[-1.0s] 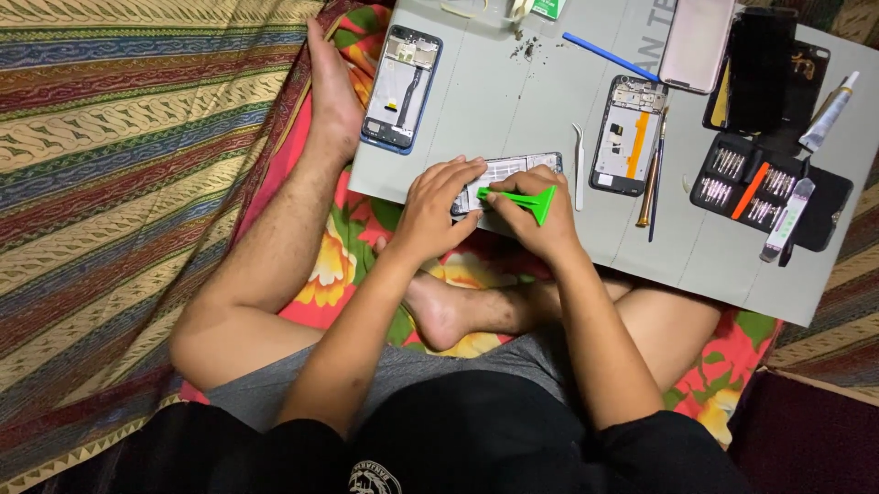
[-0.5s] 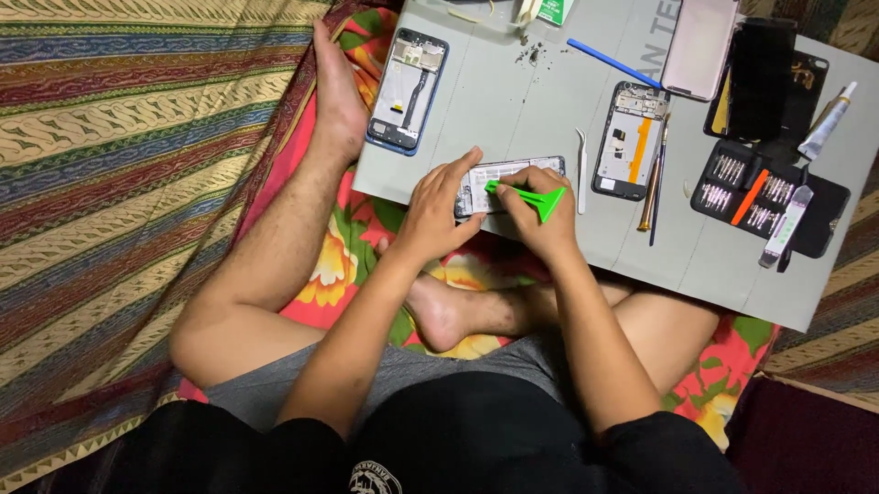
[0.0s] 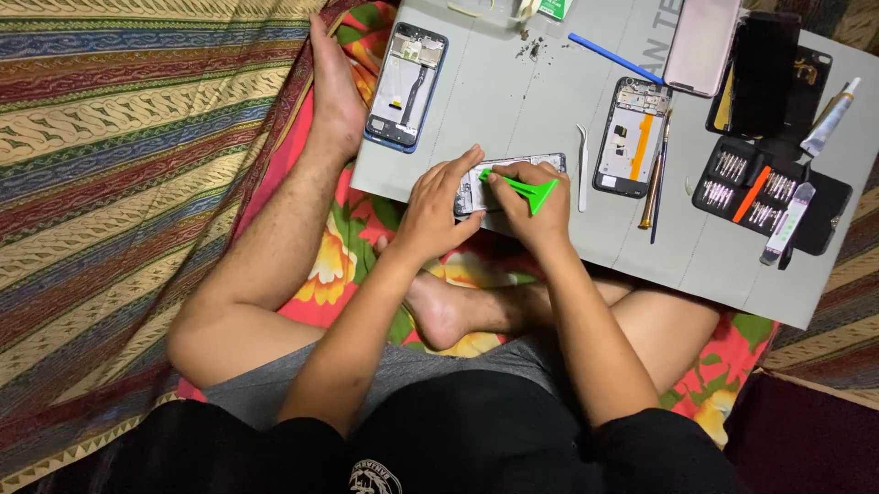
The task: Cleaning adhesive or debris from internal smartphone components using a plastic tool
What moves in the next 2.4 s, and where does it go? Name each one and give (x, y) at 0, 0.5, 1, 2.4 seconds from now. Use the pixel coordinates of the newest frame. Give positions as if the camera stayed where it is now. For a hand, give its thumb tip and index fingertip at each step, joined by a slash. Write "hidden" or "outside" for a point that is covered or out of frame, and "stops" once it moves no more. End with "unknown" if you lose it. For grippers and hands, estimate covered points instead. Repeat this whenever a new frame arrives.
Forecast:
green plastic pry tool: (523, 189) (546, 183) (549, 183) (554, 189)
left hand: (479, 216)/(479, 147) (483, 212)/(482, 167) stops
right hand: (491, 180)/(495, 174) (523, 160)/(510, 165) (524, 162)/(509, 166) (529, 164)/(513, 170)

